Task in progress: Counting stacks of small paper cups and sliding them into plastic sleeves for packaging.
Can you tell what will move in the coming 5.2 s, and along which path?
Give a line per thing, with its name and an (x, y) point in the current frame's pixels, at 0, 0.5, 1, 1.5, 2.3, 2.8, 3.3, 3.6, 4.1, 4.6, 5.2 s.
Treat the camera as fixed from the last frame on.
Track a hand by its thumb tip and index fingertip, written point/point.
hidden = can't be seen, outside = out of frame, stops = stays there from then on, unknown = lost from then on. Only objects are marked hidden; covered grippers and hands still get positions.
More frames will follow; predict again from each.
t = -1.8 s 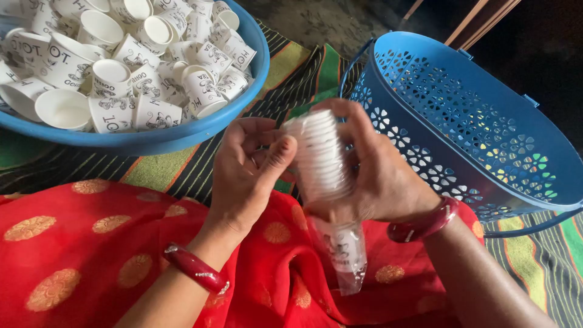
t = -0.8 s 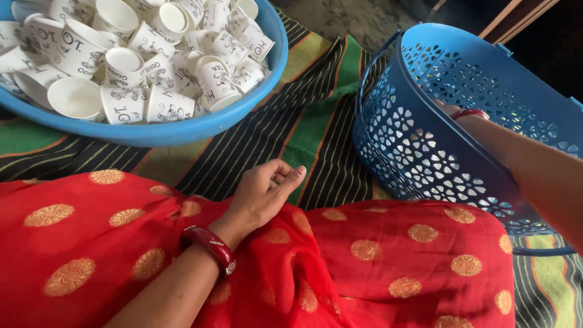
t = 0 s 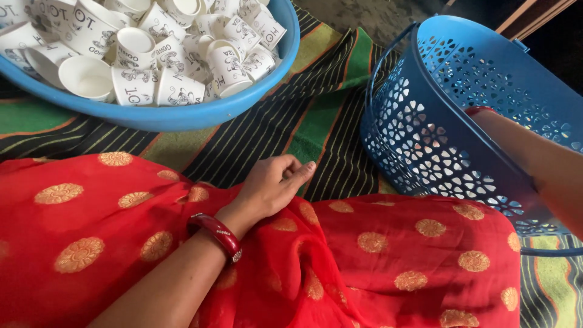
stack of small printed paper cups: (229, 69) (229, 69) (229, 69) (246, 88) (277, 121) (285, 130) (278, 131) (277, 131) (272, 132) stops
small printed paper cup: (180, 90) (180, 90) (180, 90) (180, 90) (180, 90) hidden hidden hidden (173, 63) (193, 82) (196, 79)
left hand: (313, 166)/(297, 181) (306, 186)/(292, 189) (289, 168)/(277, 171) (256, 111)/(251, 70) (288, 130)/(277, 93) (209, 91)/(193, 70) (179, 90)/(172, 70) (171, 83)/(171, 71) (172, 53)/(171, 38) (205, 93)/(191, 63) (204, 96)/(205, 62)
right hand: (417, 115)/(426, 121) (428, 93)/(439, 103) (308, 129)/(319, 110) (268, 161)/(275, 149) (314, 119)/(267, 108) (298, 126)/(291, 124) (290, 126)/(283, 127) (287, 125)/(282, 128) (276, 128)/(276, 124) (274, 128)/(272, 120) (272, 127)/(271, 119)

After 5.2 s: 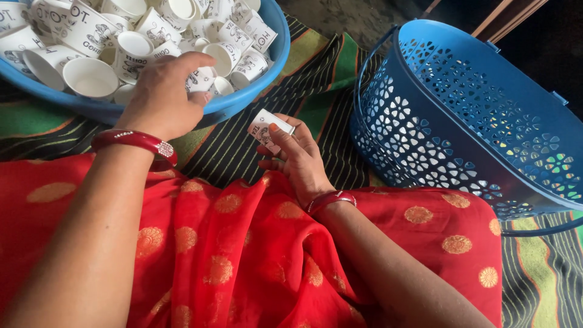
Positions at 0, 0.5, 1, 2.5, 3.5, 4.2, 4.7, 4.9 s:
stack of small printed paper cups: (271, 130) (270, 132) (281, 122) (273, 114) (278, 118) (266, 117) stops
small printed paper cup: (200, 80) (190, 61) (242, 73) (266, 103) hidden hidden hidden hidden
left hand: (207, 96)/(209, 64) (194, 82)/(190, 32) (256, 72)/(237, 51) (280, 107)/(264, 96) (266, 74)/(245, 79) (192, 66)/(193, 43) (206, 49)/(204, 47) (203, 39)/(202, 36)
right hand: (275, 127)/(273, 119) (273, 127)/(272, 120) (287, 122)/(284, 111) (281, 125)/(282, 105) (279, 123)/(280, 106) (273, 125)/(273, 106) stops

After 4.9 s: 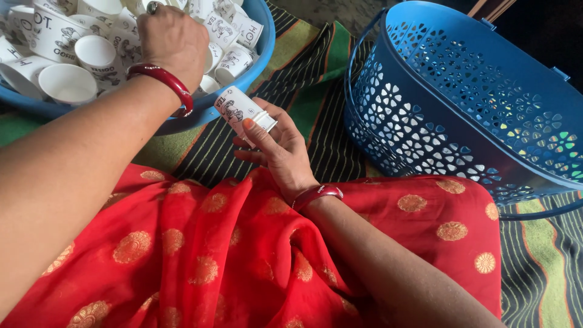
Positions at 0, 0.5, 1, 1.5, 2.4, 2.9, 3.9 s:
stack of small printed paper cups: (245, 114) (244, 116) (246, 117) (247, 93) (238, 99) stops
small printed paper cup: hidden hidden (211, 48) (200, 38) (195, 48) (212, 64) hidden
left hand: (184, 40)/(183, 38) (172, 28)/(170, 12) (199, 46)/(212, 25) (206, 48)/(181, 4) (216, 55)/(176, 28) (225, 68)/(214, 56) (153, 41)/(149, 27)
right hand: (251, 124)/(254, 102) (250, 125)/(253, 105) (252, 126)/(254, 107) (255, 97)/(254, 83) (248, 104)/(243, 86) (245, 101)/(243, 70) (245, 105)/(246, 82)

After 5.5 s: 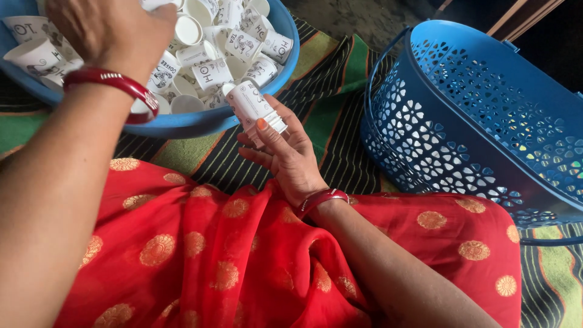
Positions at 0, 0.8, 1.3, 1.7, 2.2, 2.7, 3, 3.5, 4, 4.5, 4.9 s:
stack of small printed paper cups: (256, 112) (262, 112) (266, 113) (260, 119) (257, 120) (257, 120) (263, 119) (270, 123) (276, 121) stops
small paper cup printed COFFEE: hidden (157, 68) (157, 68) (157, 68) (164, 66) (141, 39) (210, 66) (246, 95) hidden hidden hidden
right hand: (263, 124)/(265, 100) (272, 124)/(266, 103) (276, 123)/(271, 107) (268, 126)/(265, 110) (266, 127)/(262, 111) (265, 128)/(263, 112) (271, 129)/(269, 108) (278, 128)/(271, 108) (284, 122)/(280, 116) stops

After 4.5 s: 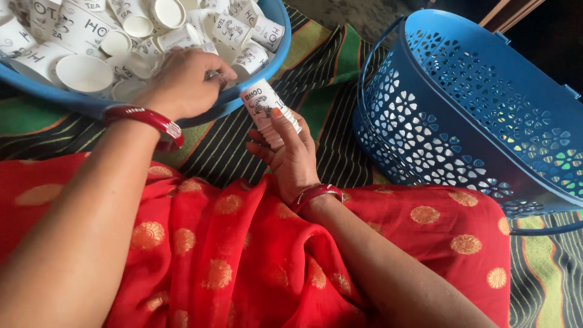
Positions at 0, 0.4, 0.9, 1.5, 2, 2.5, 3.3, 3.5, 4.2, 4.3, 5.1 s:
small printed paper cup: (216, 81) (217, 84) (205, 55) (212, 51) (265, 88) hidden hidden hidden hidden hidden hidden
left hand: (217, 74)/(225, 70) (205, 103)/(230, 79) (210, 64)/(202, 31) (211, 49)/(206, 26) (267, 91)/(264, 66) (273, 101)/(266, 78) (167, 96)/(173, 88) (164, 87)/(167, 84) (171, 83)/(164, 68) (171, 80)/(162, 62) (199, 46)/(200, 19)

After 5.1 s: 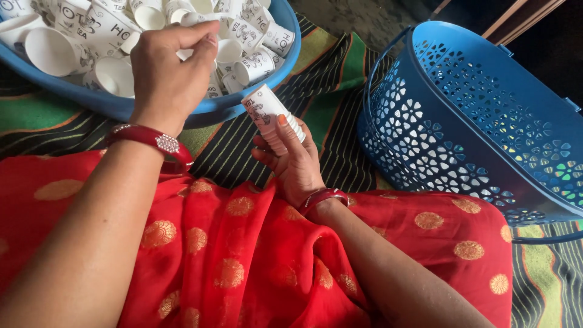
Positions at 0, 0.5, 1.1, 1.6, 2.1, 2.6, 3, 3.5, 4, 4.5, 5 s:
stack of small printed paper cups: (273, 119) (277, 116) (287, 119) (275, 119) (271, 120) (271, 121) (271, 122) (270, 121) (273, 118) (287, 114) (293, 116)
small printed paper cup: (196, 47) (240, 62) (272, 97) hidden hidden hidden hidden hidden hidden hidden hidden
small printed paper cup: hidden hidden hidden hidden hidden hidden (196, 76) (206, 65) (233, 70) (271, 91) hidden
left hand: (213, 50)/(215, 24) (259, 69)/(233, 42) (273, 84)/(258, 91) (189, 91)/(194, 76) (183, 83)/(188, 85) (185, 82)/(187, 74) (182, 65)/(206, 61) (193, 58)/(215, 36) (230, 75)/(238, 45) (293, 100)/(275, 57) (304, 110)/(285, 64)
right hand: (287, 119)/(278, 117) (288, 117)/(280, 113) (290, 119)/(285, 113) (283, 121)/(280, 113) (280, 121)/(277, 112) (280, 122)/(277, 114) (280, 123)/(277, 114) (279, 121)/(276, 113) (280, 120)/(277, 112) (290, 118)/(285, 109) (296, 118)/(290, 111)

